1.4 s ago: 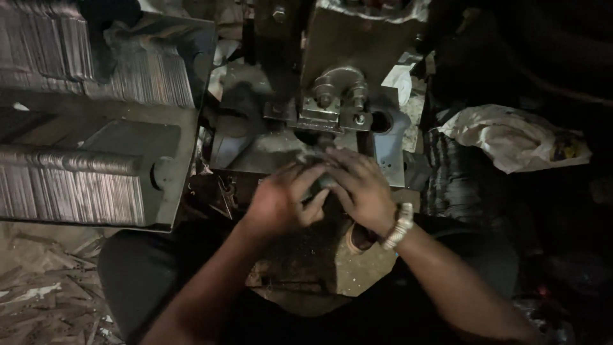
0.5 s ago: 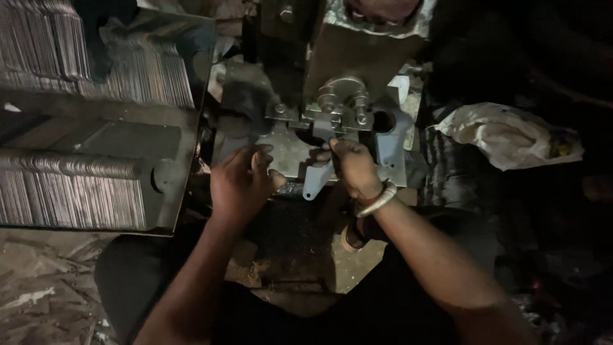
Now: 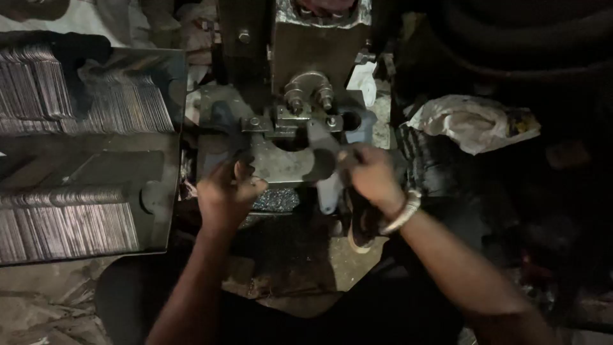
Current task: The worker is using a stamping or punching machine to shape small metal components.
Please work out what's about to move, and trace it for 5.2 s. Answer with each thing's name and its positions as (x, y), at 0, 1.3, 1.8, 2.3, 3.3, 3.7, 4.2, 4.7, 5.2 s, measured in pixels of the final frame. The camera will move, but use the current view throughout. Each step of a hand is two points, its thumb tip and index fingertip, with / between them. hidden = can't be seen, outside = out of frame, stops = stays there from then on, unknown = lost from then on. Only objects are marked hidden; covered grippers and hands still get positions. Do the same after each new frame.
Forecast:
grey notched metal plate: (330, 165) (366, 137) (366, 137) hidden hidden hidden hidden hidden hidden
stack of punched metal plates: (360, 125) (360, 125) (360, 125) (361, 133) (369, 134) (361, 137) (357, 134) stops
left hand: (255, 164)/(249, 158) (305, 200)/(299, 203) (334, 215)/(329, 203) (385, 147)/(371, 134) (374, 138)/(363, 110) (355, 144)/(344, 112) (347, 117)/(341, 113) stops
right hand: (342, 154)/(341, 154) (448, 220)/(463, 217) (406, 144)/(411, 146) (358, 126)/(352, 122) (383, 114)/(379, 120) (380, 114)/(371, 115) (363, 121)/(364, 108) (356, 127)/(355, 107) (353, 129)/(353, 112)

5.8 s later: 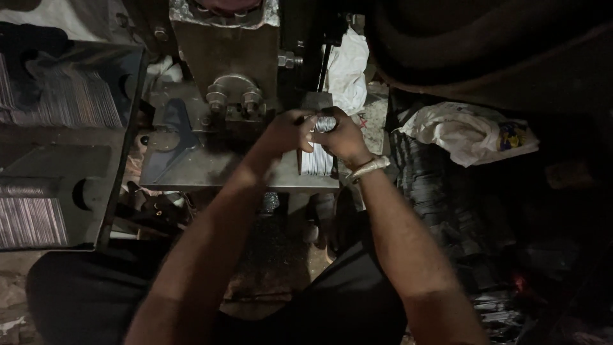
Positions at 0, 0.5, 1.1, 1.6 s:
stack of punched metal plates: (317, 137) (314, 134) (307, 128) (315, 129)
left hand: (316, 130)/(311, 116) (311, 118)/(310, 116) (284, 148)/(273, 127) (248, 275)/(255, 241)
right hand: (306, 135)/(316, 114) (303, 132)/(317, 110) (293, 127)/(330, 126) (303, 126)/(337, 130)

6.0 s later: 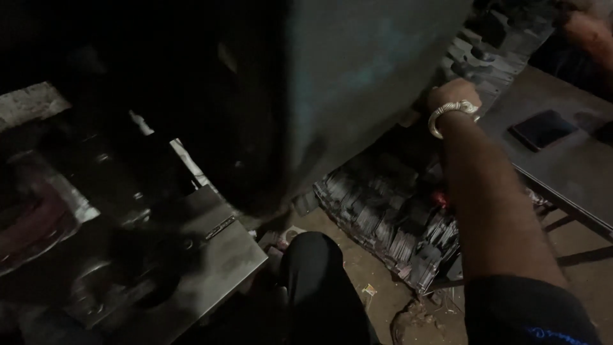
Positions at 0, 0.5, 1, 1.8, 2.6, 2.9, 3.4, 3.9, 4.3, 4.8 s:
stack of punched metal plates: hidden (449, 80) (473, 66) hidden hidden hidden hidden hidden hidden hidden
right hand: (435, 89)/(451, 97) (441, 84)/(453, 96) (405, 102)/(414, 108) outside outside outside outside outside outside outside

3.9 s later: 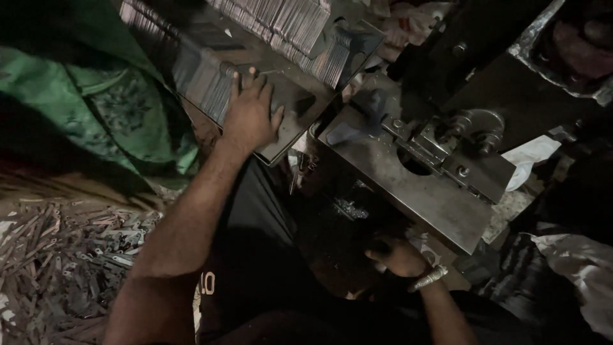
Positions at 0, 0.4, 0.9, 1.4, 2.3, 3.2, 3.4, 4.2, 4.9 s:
stack of notched metal blanks: (276, 107) (276, 107) (278, 107) (255, 95) (284, 104) (386, 102) (395, 110) (377, 133) (375, 115)
left hand: (280, 111)/(268, 82) (286, 115)/(277, 87) (286, 126)/(270, 92) (288, 123)/(271, 68) (290, 108)/(286, 104) (359, 122)/(351, 105) (371, 122)/(367, 86) (353, 136)/(362, 119) (363, 139)/(368, 118)
right hand: (367, 254)/(376, 237) (366, 253)/(369, 239) (339, 232)/(344, 218) (291, 110)/(299, 125) (293, 114)/(295, 132) (374, 132)/(370, 139) (382, 133)/(372, 135) (395, 266)/(405, 253) (357, 158)/(384, 138)

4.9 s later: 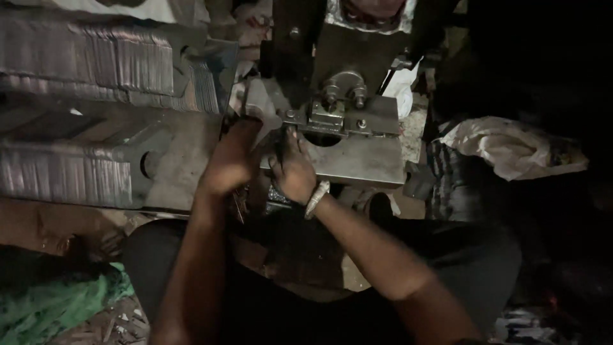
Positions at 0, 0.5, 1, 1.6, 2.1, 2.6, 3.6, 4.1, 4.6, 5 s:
grey notched metal plate: hidden hidden (338, 133) (335, 128) (323, 134) (326, 152) (337, 145) (385, 134) (374, 116) (374, 116)
left hand: (264, 143)/(257, 122) (262, 146)/(256, 122) (325, 181)/(329, 164) (336, 173)/(336, 155) (335, 173)/(332, 153) (290, 147)/(281, 131) (316, 183)/(321, 165) (335, 175)/(336, 156) (335, 174)/(334, 156) (336, 182)/(334, 169)
right hand: (271, 160)/(283, 131) (340, 194)/(346, 160) (383, 156)/(389, 141) (359, 140)/(362, 132) (353, 163)/(339, 138) (334, 174)/(338, 181) (342, 146)/(338, 154) (389, 129)/(395, 128) (363, 142)/(357, 132) (338, 173)/(328, 155)

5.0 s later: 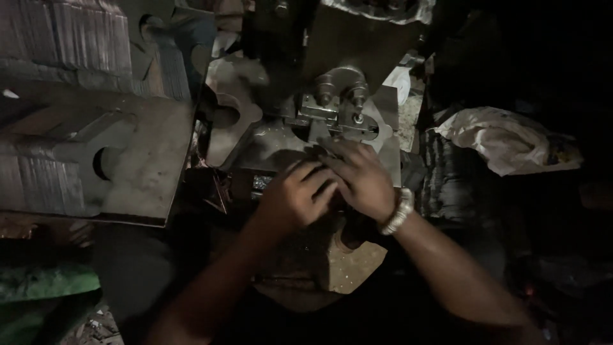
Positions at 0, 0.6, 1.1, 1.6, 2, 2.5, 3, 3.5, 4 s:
grey notched metal plate: (324, 149) (321, 154) (321, 156) (386, 145) (387, 139) (384, 132) (384, 132) (384, 132) hidden
grey notched metal plate: hidden hidden (297, 139) (327, 143) (328, 145) (325, 142) (319, 155) (318, 154) (387, 145)
grey notched metal plate: hidden hidden hidden hidden hidden hidden hidden (253, 103) (325, 142)
left hand: (331, 189)/(329, 175) (239, 145)/(233, 114) (291, 185)/(297, 158) (328, 177)/(328, 158) (329, 178)/(329, 156) (326, 181)/(322, 169) (237, 152)/(228, 118) (260, 159)/(262, 137) (328, 179)/(329, 157)
right hand: (334, 177)/(323, 156) (327, 134)/(320, 147) (329, 136)/(321, 148) (393, 132)/(396, 133) (390, 121)/(403, 110) (332, 177)/(323, 150) (325, 143)/(320, 159) (327, 143)/(318, 151) (402, 138)/(405, 127)

